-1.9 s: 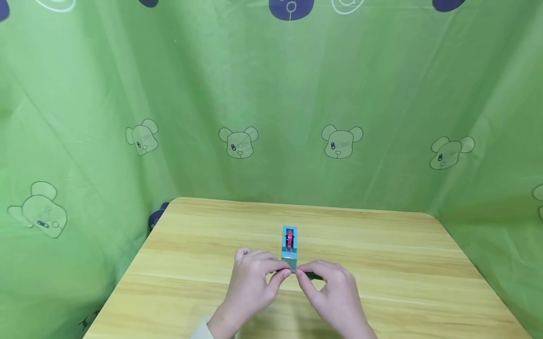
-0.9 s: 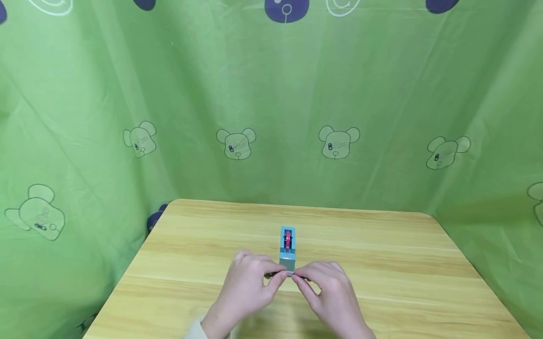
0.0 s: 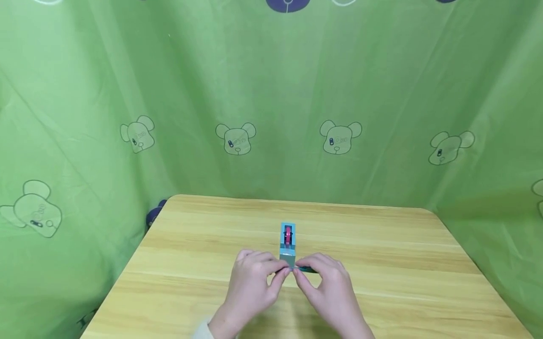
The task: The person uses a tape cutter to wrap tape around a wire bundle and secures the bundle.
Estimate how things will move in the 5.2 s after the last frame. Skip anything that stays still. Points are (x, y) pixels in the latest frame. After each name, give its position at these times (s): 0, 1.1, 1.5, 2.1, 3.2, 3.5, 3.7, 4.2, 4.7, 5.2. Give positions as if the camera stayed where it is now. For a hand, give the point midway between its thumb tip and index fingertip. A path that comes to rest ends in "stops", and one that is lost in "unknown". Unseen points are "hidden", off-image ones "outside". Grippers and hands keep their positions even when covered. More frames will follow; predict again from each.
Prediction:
green wire bundle: (292, 268) (291, 268) (291, 268) (290, 269) (286, 273) (286, 275) (287, 277) (285, 287) (285, 300) (283, 309)
left hand: (303, 267) (303, 265) (301, 265) (301, 267) (291, 271) (289, 273) (288, 274) (286, 284) (285, 297) (283, 307)
right hand: (307, 267) (307, 267) (306, 267) (304, 269) (310, 271) (312, 275) (313, 277) (311, 287) (312, 300) (310, 308)

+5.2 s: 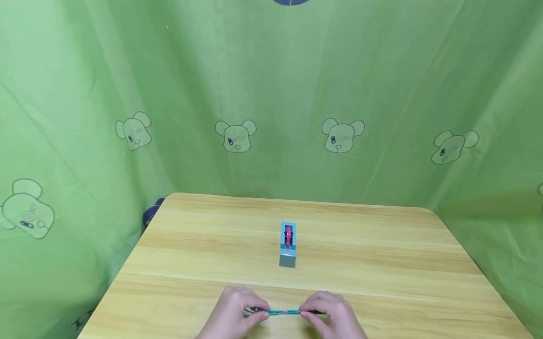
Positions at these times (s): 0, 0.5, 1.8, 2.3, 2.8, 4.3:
green wire bundle: (284, 313) (284, 322) (282, 333) (283, 334) stops
left hand: (284, 310) (282, 321) (282, 329) (279, 330) (282, 331) (281, 301)
right hand: (312, 311) (311, 320) (309, 332) (310, 334) (308, 335) (315, 305)

